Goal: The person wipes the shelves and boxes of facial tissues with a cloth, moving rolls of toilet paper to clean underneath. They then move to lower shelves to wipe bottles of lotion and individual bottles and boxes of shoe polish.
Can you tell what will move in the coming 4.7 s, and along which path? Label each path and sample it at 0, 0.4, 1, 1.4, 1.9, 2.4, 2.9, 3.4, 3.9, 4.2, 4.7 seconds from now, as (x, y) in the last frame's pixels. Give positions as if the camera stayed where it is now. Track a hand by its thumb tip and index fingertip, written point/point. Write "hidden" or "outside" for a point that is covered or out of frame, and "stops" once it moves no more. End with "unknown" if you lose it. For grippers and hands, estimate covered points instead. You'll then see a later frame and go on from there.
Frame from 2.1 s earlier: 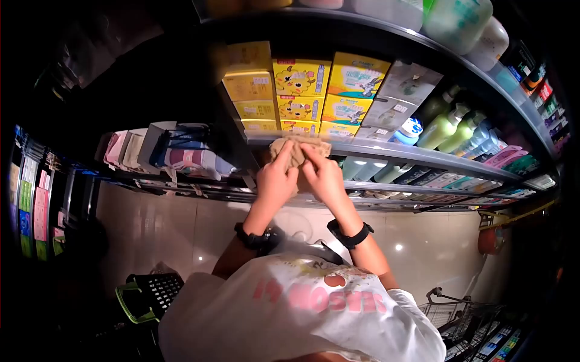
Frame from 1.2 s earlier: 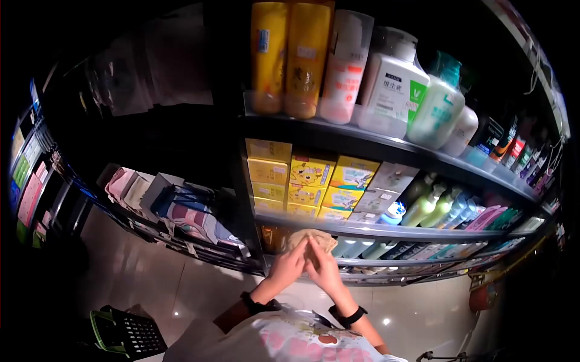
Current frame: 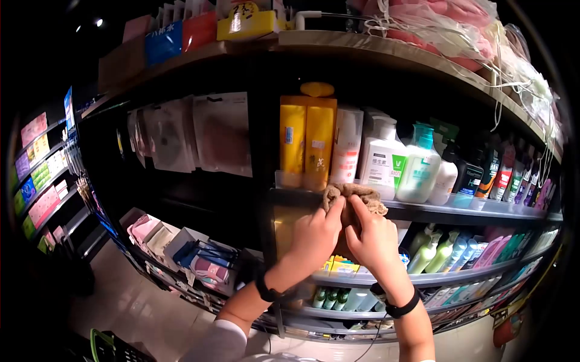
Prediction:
tan cleaning cloth: (353, 201) (264, 147) (260, 144) (281, 266) (309, 278) (328, 281) (312, 329) (318, 320) (329, 317) (328, 318) (321, 360)
left hand: (335, 217)/(340, 194) (253, 173)/(252, 144) (257, 172)/(250, 143) (274, 270)/(275, 258) (302, 282)/(305, 272) (320, 286)/(324, 276) (309, 323)/(317, 318) (312, 321)/(316, 312) (325, 321)/(323, 316) (324, 321)/(323, 311) (319, 356)/(321, 350)
right hand: (350, 223)/(353, 194) (273, 180)/(268, 141) (260, 174)/(258, 141) (282, 285)/(284, 257) (312, 290)/(313, 274) (330, 294)/(332, 277) (315, 330)/(317, 322) (326, 324)/(322, 313) (334, 325)/(332, 311) (331, 328)/(332, 312) (327, 360)/(326, 352)

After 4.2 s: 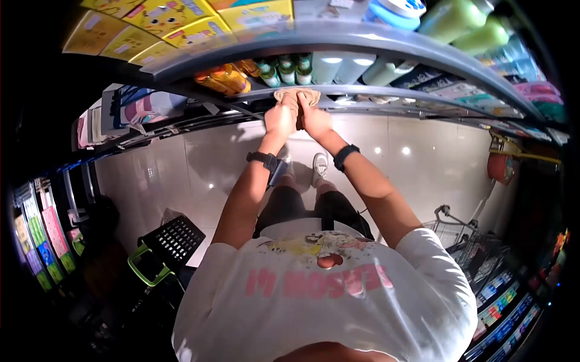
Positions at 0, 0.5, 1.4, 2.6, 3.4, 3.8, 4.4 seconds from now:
tan cleaning cloth: (296, 100) (306, 158) (299, 108) (281, 111) (313, 120) (289, 119) (313, 128)
left hand: (291, 106)/(286, 91) (303, 153)/(303, 143) (294, 114)/(292, 105) (281, 116)/(280, 110) (305, 125)/(310, 117) (280, 123)/(284, 115) (305, 115)/(307, 107)
right hand: (305, 114)/(300, 90) (314, 156)/(311, 144) (302, 114)/(302, 107) (288, 118)/(284, 109) (320, 121)/(315, 115) (298, 120)/(293, 113) (319, 133)/(315, 129)

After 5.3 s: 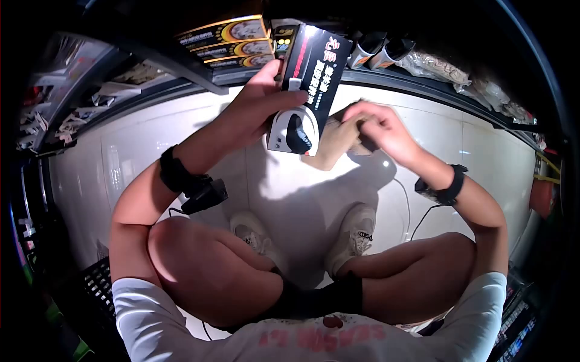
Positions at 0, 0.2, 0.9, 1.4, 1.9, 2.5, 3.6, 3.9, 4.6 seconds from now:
tan cleaning cloth: (341, 138) (365, 126) (383, 126) (412, 83) (320, 95) (395, 97) (327, 146) (323, 138) (313, 168)
black shoe polish box: (308, 91) (307, 98) (317, 104) (309, 101) (267, 118) (327, 134) (296, 96) (286, 86) (286, 103)
left hand: (302, 91)/(305, 67) (301, 99)/(315, 78) (268, 74)/(283, 57) (278, 111)/(264, 70) (281, 131)/(265, 90) (286, 138)/(277, 93) (278, 133)/(246, 96) (293, 143)/(257, 111) (264, 127)/(268, 118)
right hand: (362, 124)/(346, 119) (388, 104)/(371, 100) (368, 129)/(361, 108) (415, 75)/(418, 45) (305, 149)/(278, 130) (389, 98)/(361, 73) (298, 140)/(276, 124) (322, 94)/(298, 83) (294, 159)/(285, 127)

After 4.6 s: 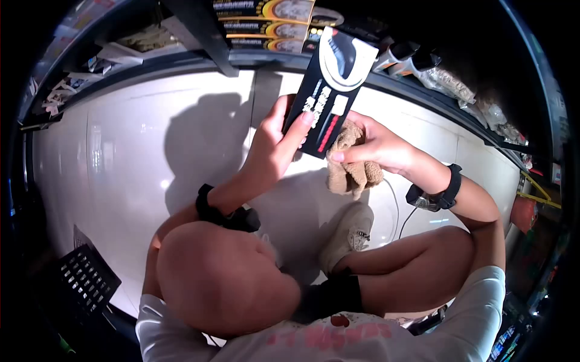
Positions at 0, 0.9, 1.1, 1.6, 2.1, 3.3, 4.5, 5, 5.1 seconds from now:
tan cleaning cloth: (352, 163) (398, 107) (387, 101) (388, 121) (404, 153) (432, 168) (420, 181) (410, 203) (401, 200)
black shoe polish box: (331, 92) (383, 42) (372, 33) (374, 34) (353, 31) stops
white liquid shoe polish bottle with black cap: (394, 55) (394, 55) (394, 55) (394, 55) (424, 64) (429, 113) (410, 145) (399, 136) (395, 130)
left hand: (308, 113)/(307, 104) (351, 40)/(361, 24) (339, 31)/(347, 16) (345, 29)/(354, 18) (416, 65)/(425, 53) (473, 72)/(446, 56) (460, 84)/(458, 86) (435, 74)/(436, 78) (432, 90)/(426, 82)
right hand: (337, 151)/(322, 117) (409, 76)/(391, 77) (398, 70)/(380, 65) (390, 89)/(379, 86) (397, 130)/(388, 123) (439, 170)/(420, 104) (428, 153)/(389, 130) (414, 200)/(374, 156) (405, 193)/(375, 148)

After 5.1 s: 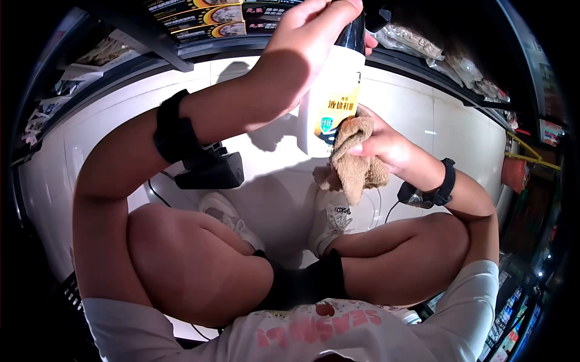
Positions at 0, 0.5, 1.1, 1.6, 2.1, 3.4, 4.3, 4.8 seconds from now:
tan cleaning cloth: (355, 158) (373, 129) (384, 74) (398, 75) (366, 75) (392, 58) (351, 73) (367, 81)
white liquid shoe polish bottle with black cap: (335, 83) (327, 72) (355, 63) (339, 55) (318, 75) (334, 74) (297, 71) (315, 76)
left hand: (363, 29)/(358, 24) (344, 81)/(356, 79) (352, 107)/(354, 63) (288, 70)/(320, 20) (283, 86)/(311, 38) (302, 74)/(324, 35) (311, 106)/(327, 66) (320, 110)/(317, 76)
right hand: (354, 147)/(319, 107) (372, 122)/(350, 95) (350, 108)/outside (400, 34)/(387, 14) (351, 36)/(354, 40) (389, 107)/(365, 41) (368, 80)/(350, 19) (376, 58)/(375, 40)

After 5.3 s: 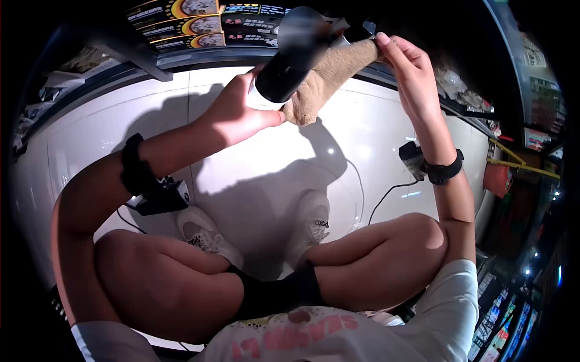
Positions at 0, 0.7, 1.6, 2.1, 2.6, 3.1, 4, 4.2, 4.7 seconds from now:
tan cleaning cloth: (328, 80) (282, 93) (298, 135) (318, 85) (333, 84) (334, 100) (318, 100) (315, 121) (328, 123)
white liquid shoe polish bottle with black cap: (283, 77) (274, 148) (300, 110) (300, 125) (305, 118) (303, 127) (299, 131) (286, 126) (331, 80)
left hand: (281, 111)/(290, 89) (297, 140)/(301, 129) (270, 97)/(302, 78) (284, 154)/(299, 129) (281, 146)/(300, 113) (302, 145)/(314, 114) (296, 146)/(302, 117) (284, 143)/(296, 114) (349, 107)/(347, 74)
right hand: (380, 39)/(367, 47) (304, 130)/(287, 103) (330, 86)/(310, 90) (346, 83)/(321, 75) (356, 106)/(336, 90) (353, 114)/(342, 103) (339, 115)/(320, 112) (347, 124)/(323, 129) (343, 94)/(327, 81)

